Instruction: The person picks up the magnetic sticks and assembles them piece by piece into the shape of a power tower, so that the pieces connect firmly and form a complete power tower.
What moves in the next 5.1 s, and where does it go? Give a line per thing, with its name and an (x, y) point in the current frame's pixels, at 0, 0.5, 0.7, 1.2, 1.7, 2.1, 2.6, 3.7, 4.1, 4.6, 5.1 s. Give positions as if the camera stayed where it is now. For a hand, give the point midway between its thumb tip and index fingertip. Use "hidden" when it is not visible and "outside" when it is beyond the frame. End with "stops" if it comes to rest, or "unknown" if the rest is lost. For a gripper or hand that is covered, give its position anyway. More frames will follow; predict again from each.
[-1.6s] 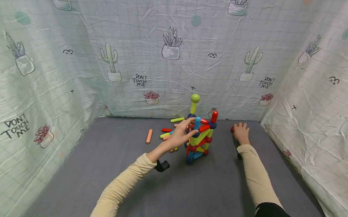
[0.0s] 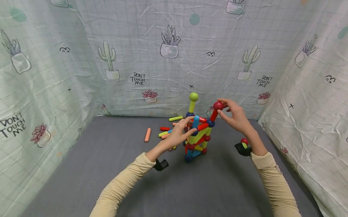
red magnetic ball: (244, 141) (244, 141) (244, 141) (244, 141) (244, 141) (245, 134) (232, 108) (198, 114) stops
left hand: (195, 124) (196, 124) (195, 124) (195, 124) (196, 124) (196, 124) (196, 124) (190, 124) (176, 127) (152, 128) (148, 134)
right hand: (217, 106) (217, 103) (228, 103) (241, 132) (242, 142) (241, 135) (230, 109) (214, 111) (222, 110) (213, 115) (213, 115)

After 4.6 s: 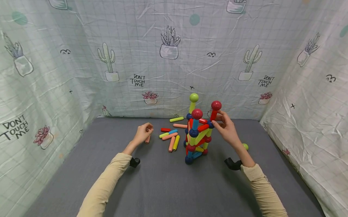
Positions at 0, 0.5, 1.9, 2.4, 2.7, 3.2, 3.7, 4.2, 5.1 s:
long orange magnetic stick: (148, 137) (148, 136) (189, 116) (191, 115) (192, 115) (193, 114) (193, 113) (193, 110) (193, 110)
left hand: (153, 129) (149, 135) (188, 115) (190, 110) (189, 100) (191, 103) (189, 104) (175, 120) (171, 142)

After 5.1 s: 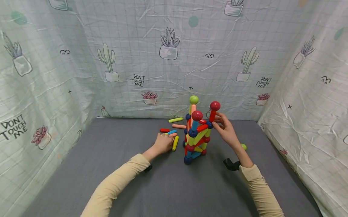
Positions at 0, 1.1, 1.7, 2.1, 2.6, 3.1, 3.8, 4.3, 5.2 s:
red magnetic ball: (215, 106) (215, 106) (215, 106) (215, 106) (215, 106) (215, 106) (215, 106) (215, 107) (199, 114)
red magnetic ball: (197, 116) (197, 116) (197, 116) (197, 116) (197, 116) (197, 116) (197, 116) (192, 113) (199, 99)
long orange magnetic stick: (193, 110) (193, 110) hidden hidden hidden hidden hidden hidden (208, 111)
long orange magnetic stick: (171, 143) (178, 112) (223, 111) (218, 115) (219, 114) (212, 116) (204, 118) (202, 119) (198, 106)
left hand: (170, 142) (176, 117) (217, 112) (214, 116) (216, 117) (203, 117) (203, 115) (191, 133) (192, 115)
right hand: (212, 118) (211, 116) (212, 117) (212, 118) (211, 117) (212, 116) (212, 118) (211, 122) (199, 134)

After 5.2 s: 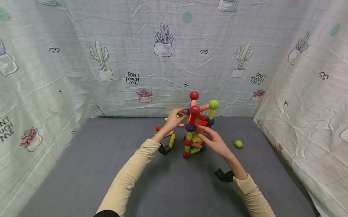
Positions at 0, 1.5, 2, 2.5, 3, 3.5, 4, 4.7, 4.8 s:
long orange magnetic stick: (169, 134) (166, 136) (170, 124) (207, 108) (215, 111) (211, 118) (206, 117) (201, 117) (201, 117)
left hand: (187, 112) (164, 138) (167, 126) (201, 108) (210, 112) (209, 124) (202, 117) (165, 119) (163, 122)
right hand: (196, 131) (212, 116) stops

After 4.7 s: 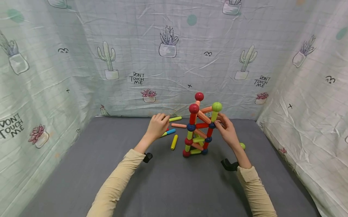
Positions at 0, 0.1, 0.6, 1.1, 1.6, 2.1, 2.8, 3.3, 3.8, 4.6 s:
red magnetic ball: (194, 108) (194, 108) (194, 108) (194, 108) (194, 108) (194, 108) hidden hidden (194, 108) (199, 95)
red magnetic ball: (199, 96) (199, 96) (199, 96) (199, 96) (199, 96) (199, 96) (199, 96) (199, 96) (200, 96) (215, 105)
long orange magnetic stick: (206, 110) (206, 110) (206, 110) (206, 110) (206, 110) (206, 110) (206, 110) (206, 110) (207, 110) (204, 116)
long orange magnetic stick: (197, 103) (197, 103) (197, 103) (197, 103) (197, 103) hidden hidden hidden (198, 102) (205, 109)
lime green magnetic stick: (164, 134) (164, 134) (163, 133) (162, 134) (175, 123) (202, 101) (211, 106) (209, 108) (206, 106) (197, 100)
left hand: (168, 119) (167, 122) (163, 134) (161, 133) (168, 119) (200, 103) (208, 105) (207, 105) (192, 125) (189, 112)

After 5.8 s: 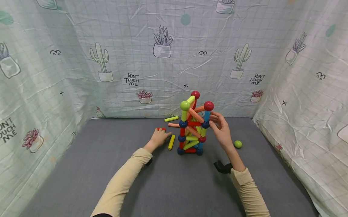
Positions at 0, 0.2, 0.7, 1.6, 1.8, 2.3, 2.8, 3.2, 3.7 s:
red magnetic ball: (195, 95) (195, 95) (195, 95) (195, 95) (195, 95) (195, 95) (195, 94) (206, 97) (215, 106)
red magnetic ball: (209, 106) (209, 106) (209, 106) (209, 106) (209, 106) (209, 106) (210, 105) (207, 109) (193, 108)
long orange magnetic stick: (199, 110) (199, 110) (199, 110) (199, 110) (199, 110) (199, 110) (199, 110) (201, 113) (203, 117)
lime green magnetic stick: (190, 100) (190, 100) (190, 100) (190, 100) (190, 100) (190, 100) (190, 99) (196, 98) (205, 100)
blue magnetic stick: (171, 126) (171, 121) (173, 98) (198, 102) (199, 102) (199, 104) (197, 104) (195, 104) (195, 100)
left hand: (167, 136) (163, 136) (175, 99) (197, 103) (197, 103) (197, 104) (181, 121) (182, 117) (190, 113)
right hand: (209, 117) (209, 117) (209, 117) (208, 117) (208, 117) (209, 116) (206, 119) (206, 123) (194, 128)

